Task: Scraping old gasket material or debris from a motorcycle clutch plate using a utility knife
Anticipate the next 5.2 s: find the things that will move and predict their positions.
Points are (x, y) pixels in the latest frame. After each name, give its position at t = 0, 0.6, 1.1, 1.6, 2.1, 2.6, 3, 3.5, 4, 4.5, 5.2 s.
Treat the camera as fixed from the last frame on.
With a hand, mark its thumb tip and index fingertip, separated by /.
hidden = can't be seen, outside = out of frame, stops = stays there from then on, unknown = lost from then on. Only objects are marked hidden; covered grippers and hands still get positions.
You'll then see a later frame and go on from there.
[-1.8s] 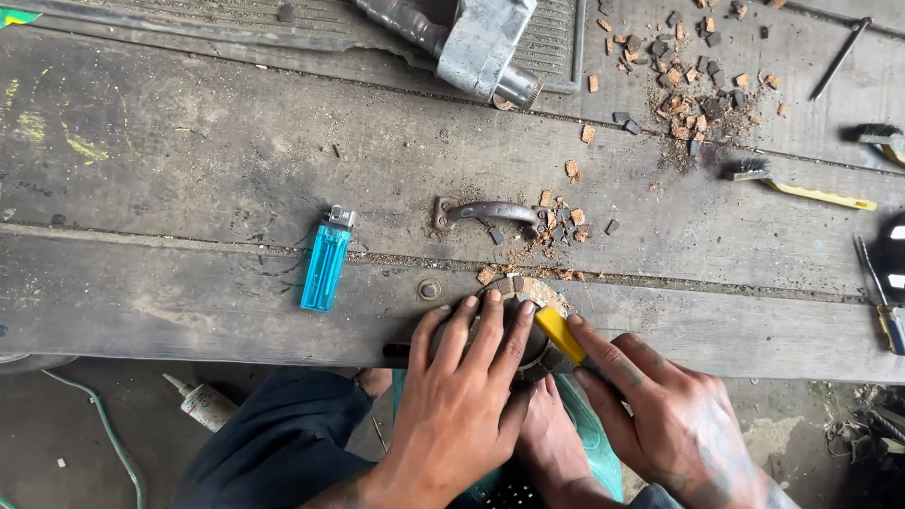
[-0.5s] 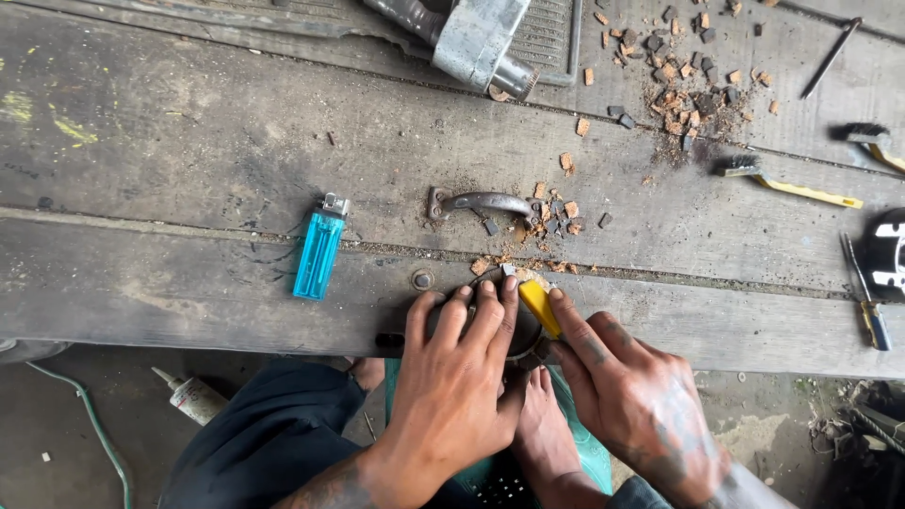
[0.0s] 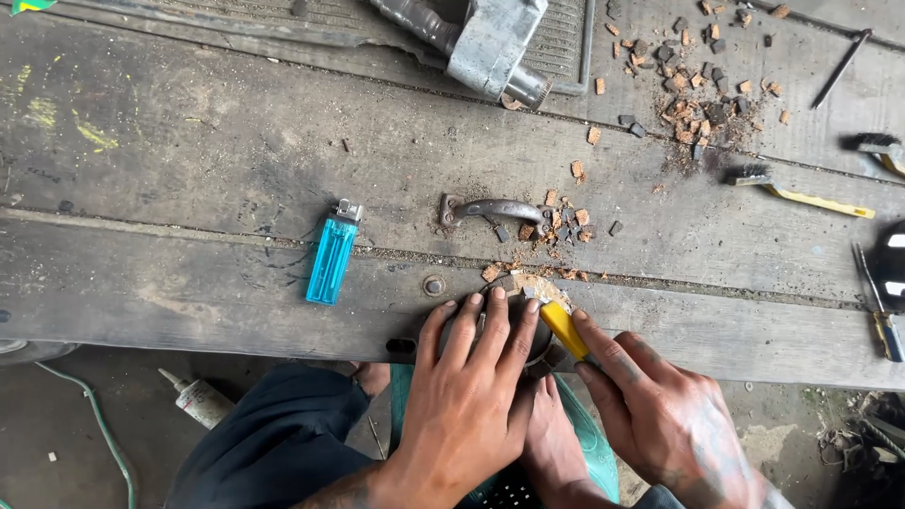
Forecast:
yellow utility knife: (567, 334) (566, 326) (558, 319) (558, 322) (565, 330) (561, 322) (571, 330) (569, 328) (563, 323) (558, 317) (566, 313)
left hand: (541, 381)/(534, 302) (545, 379)/(533, 294) (545, 377)/(525, 289) (544, 378)/(526, 290) (541, 381)/(530, 301) (547, 383)/(531, 289) (546, 384)/(539, 295) (535, 376)/(525, 327) (537, 376)/(530, 295) stops
right hand: (587, 375)/(581, 315) (586, 371)/(578, 308) (577, 364)/(573, 300) (578, 365)/(570, 304) (585, 371)/(579, 309) (578, 363)/(572, 304) (589, 370)/(584, 310) (589, 368)/(586, 310) (584, 364)/(579, 306) (573, 357)/(573, 299) (580, 356)/(583, 295)

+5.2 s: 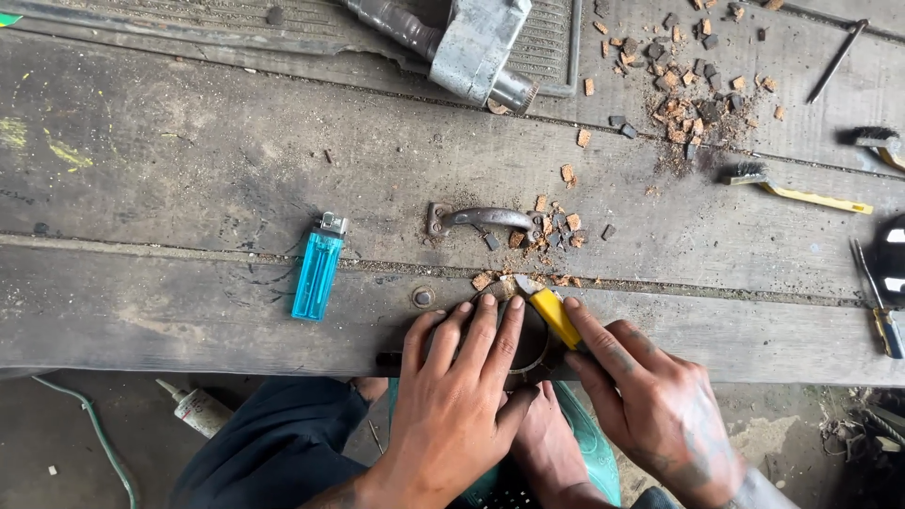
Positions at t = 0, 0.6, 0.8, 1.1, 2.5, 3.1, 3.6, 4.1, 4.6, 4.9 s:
left hand: (534, 386)/(517, 301) (535, 388)/(514, 302) (536, 387)/(512, 302) (537, 388)/(507, 324) (538, 387)/(523, 301) (540, 383)/(526, 306) (542, 393)/(529, 296) stops
right hand: (574, 364)/(575, 302) (570, 367)/(567, 305) (563, 367)/(561, 301) (573, 369)/(569, 305) (581, 375)/(573, 316) stops

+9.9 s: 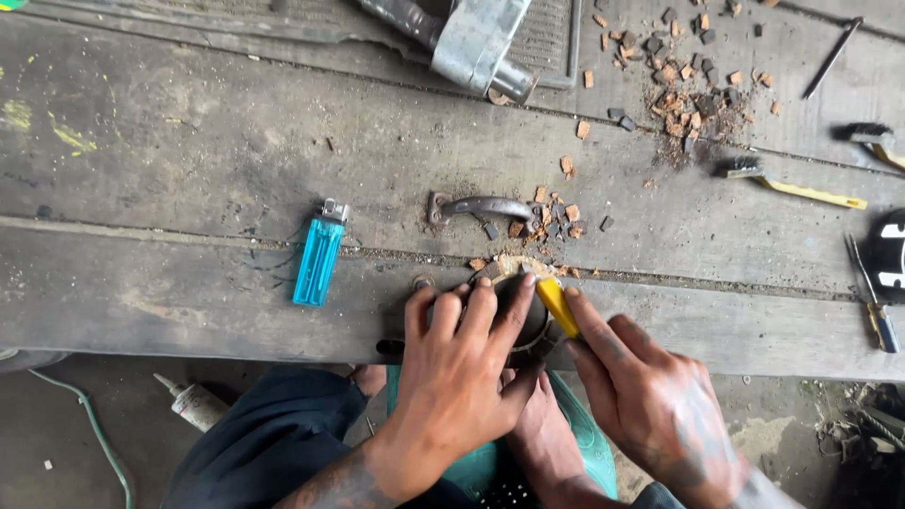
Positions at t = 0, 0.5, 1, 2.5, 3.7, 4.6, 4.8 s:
yellow utility knife: (560, 310) (569, 316) (577, 316) (571, 315) (576, 317) stops
left hand: (542, 359)/(530, 280) (544, 362)/(542, 282) (537, 361)/(525, 308) (559, 362)/(555, 280) stops
right hand: (574, 356)/(573, 292) (583, 364)/(583, 299) (596, 363)/(595, 298) (589, 367)/(579, 295) (595, 357)/(585, 293) (598, 345)/(589, 286) (603, 349)/(594, 292)

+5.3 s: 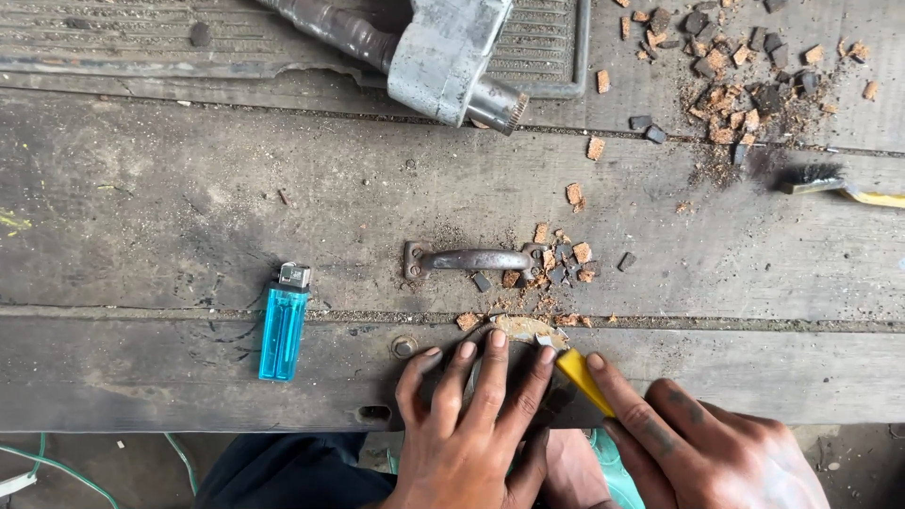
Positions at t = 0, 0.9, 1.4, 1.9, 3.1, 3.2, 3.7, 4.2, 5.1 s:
yellow utility knife: (587, 385) (574, 372) (572, 379) (601, 361) (743, 438) (765, 452) (773, 500) (669, 405) (743, 355)
ring-shaped clutch plate with friction pads: (513, 375) (506, 378) (507, 380) (512, 385) (478, 461) (495, 474) (542, 473) (523, 483) (534, 462)
left hand: (544, 428)/(552, 353) (538, 445)/(535, 349) (529, 445)/(531, 352) (548, 451)/(532, 353) (481, 505)/(489, 486) outside outside/(535, 502) outside outside/(528, 504)
right hand: (620, 420)/(600, 361) (602, 416)/(582, 349) (602, 428)/(580, 358) (619, 422)/(610, 338) (789, 478)/(762, 469) (812, 494)/(780, 491) outside (677, 478)/(645, 420) (780, 427)/(764, 368)

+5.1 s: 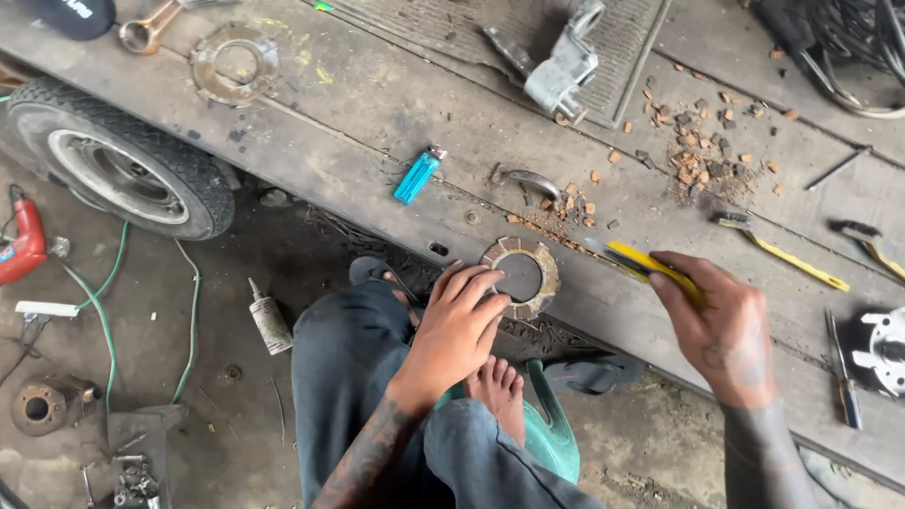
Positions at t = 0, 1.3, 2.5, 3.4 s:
yellow utility knife: (653, 270) (746, 300) stops
yellow-handled wire brush: (778, 254) (584, 332) (606, 295) (614, 262)
right hand: (655, 280)/(656, 255) (579, 341)/(565, 307) (606, 307)/(586, 275) (589, 274)/(577, 262)

